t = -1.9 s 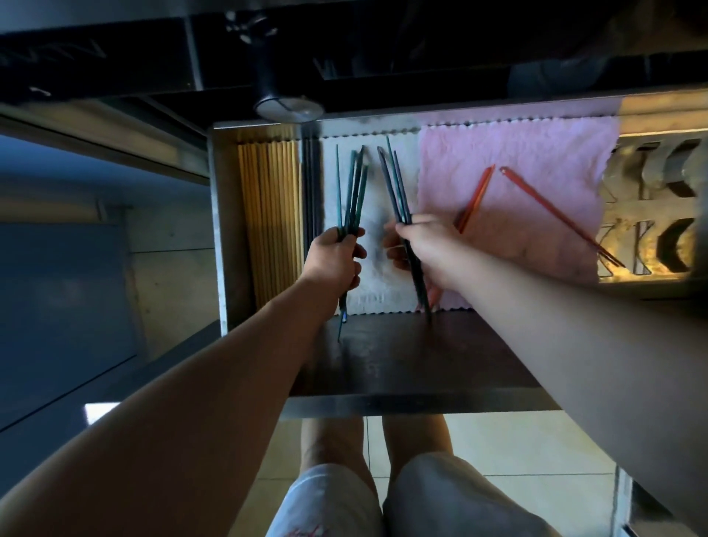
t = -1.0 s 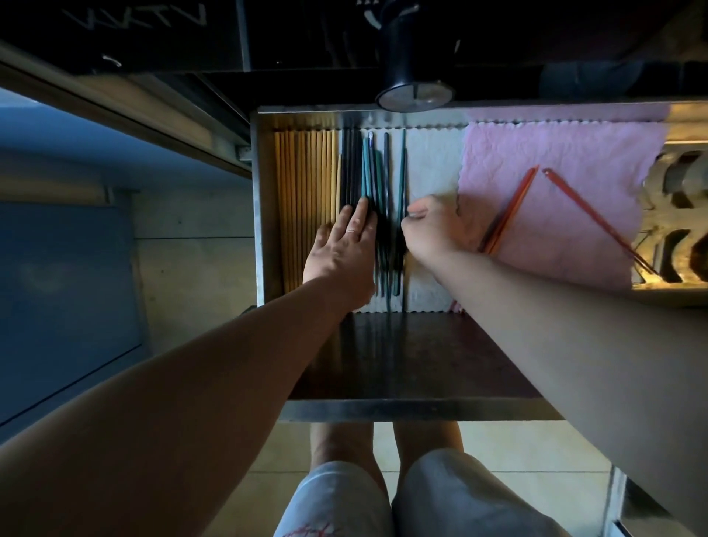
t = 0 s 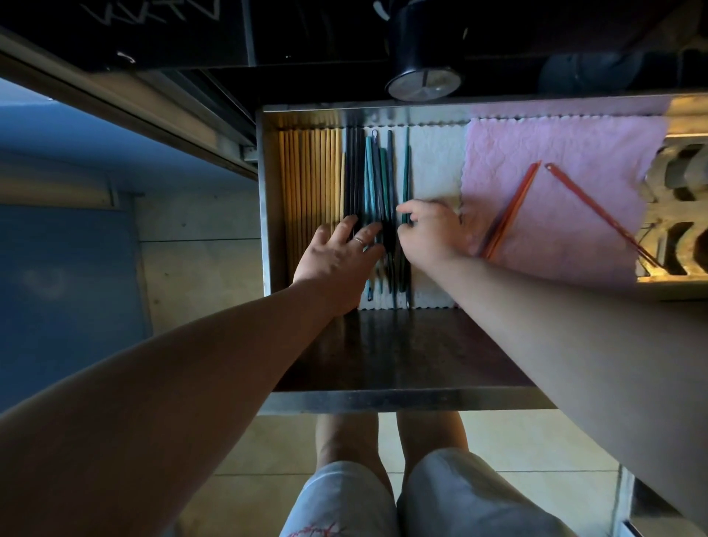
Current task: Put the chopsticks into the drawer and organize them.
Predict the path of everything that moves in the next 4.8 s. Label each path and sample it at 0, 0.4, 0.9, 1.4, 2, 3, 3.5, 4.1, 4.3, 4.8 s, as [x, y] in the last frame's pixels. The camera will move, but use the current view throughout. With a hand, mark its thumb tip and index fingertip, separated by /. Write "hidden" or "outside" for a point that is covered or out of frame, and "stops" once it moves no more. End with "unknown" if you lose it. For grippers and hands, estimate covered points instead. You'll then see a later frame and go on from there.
bunch of green and dark chopsticks: [405, 216] [405, 215] [409, 214] [406, 215] [409, 217] [406, 219] [400, 220] [392, 221] [390, 221] [391, 215]
left hand: [357, 273]/[386, 237] [357, 278]/[384, 249] [359, 270]/[392, 218] [352, 262]/[383, 220] [361, 267]/[394, 220] [352, 271]/[377, 217] [356, 271]/[390, 215] [353, 273]/[377, 218] [356, 274]/[378, 218] [417, 268]/[431, 224]
right hand: [406, 222]/[397, 203] [395, 211]/[399, 215] [399, 203]/[404, 209] [388, 216]/[388, 221] [411, 210]/[418, 214] [390, 209]/[392, 222] [395, 220]/[409, 222] [400, 222]/[400, 217] [403, 227]/[401, 230] [479, 234]/[467, 230]

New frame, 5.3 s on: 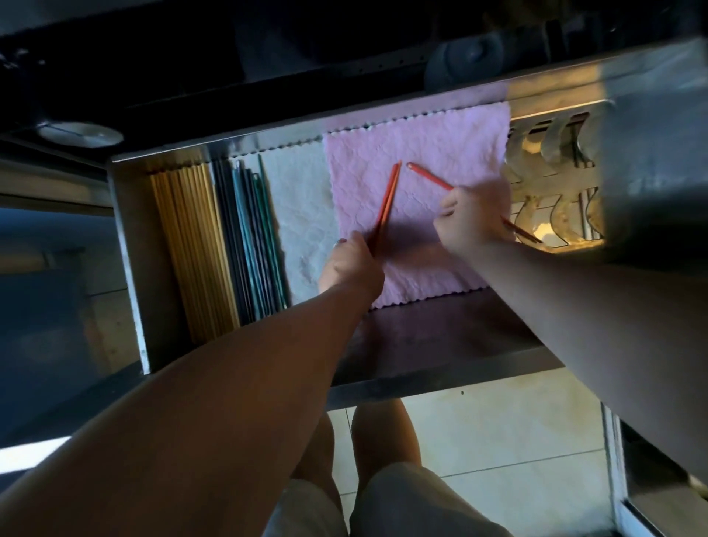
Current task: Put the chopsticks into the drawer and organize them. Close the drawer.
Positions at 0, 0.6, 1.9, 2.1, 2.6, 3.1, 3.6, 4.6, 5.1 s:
red chopstick: [375, 236] [353, 226] [239, 244] stops
red chopstick: [473, 202] [433, 202] [257, 242] [242, 243] [235, 248] stops
orange chopstick: [381, 236] [381, 236] [381, 236] [381, 236] [367, 237] [332, 227] [231, 251] stops
left hand: [376, 258]/[367, 244] [347, 247]/[345, 251] [254, 260]/[259, 256] [246, 265]/[256, 235] [269, 285]/[294, 252] [258, 289]/[275, 230] [254, 289]/[268, 232] [240, 364]/[247, 328] [263, 479]/[282, 473]
right hand: [433, 204]/[438, 203] [431, 198]/[434, 196] [304, 224]/[296, 221] [297, 224]/[289, 223] [377, 210]/[397, 196] [363, 213]/[368, 212] [304, 226]/[300, 231] [298, 296]/[288, 292] [421, 416]/[404, 414]

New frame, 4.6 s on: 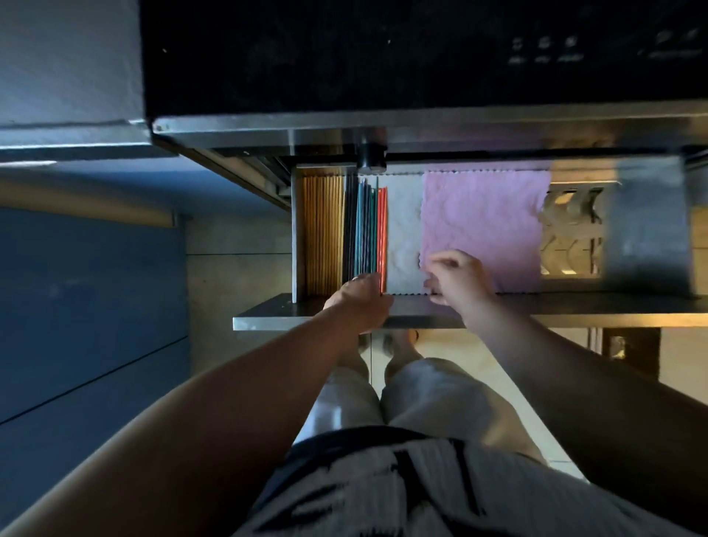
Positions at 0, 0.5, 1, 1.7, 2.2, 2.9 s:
stainless steel drawer: [487, 244] [487, 244] [488, 239] [483, 200] [471, 176] [476, 167]
left hand: [388, 294]/[384, 279] [414, 340]/[418, 344] [430, 335]/[432, 339] [426, 273]/[428, 267] [432, 211]/[431, 193] [439, 195]/[407, 159]
right hand: [428, 263]/[423, 260] [497, 318]/[486, 321] [518, 326]/[511, 332] [528, 259]/[520, 261] [535, 199]/[520, 187] [528, 188]/[520, 160]

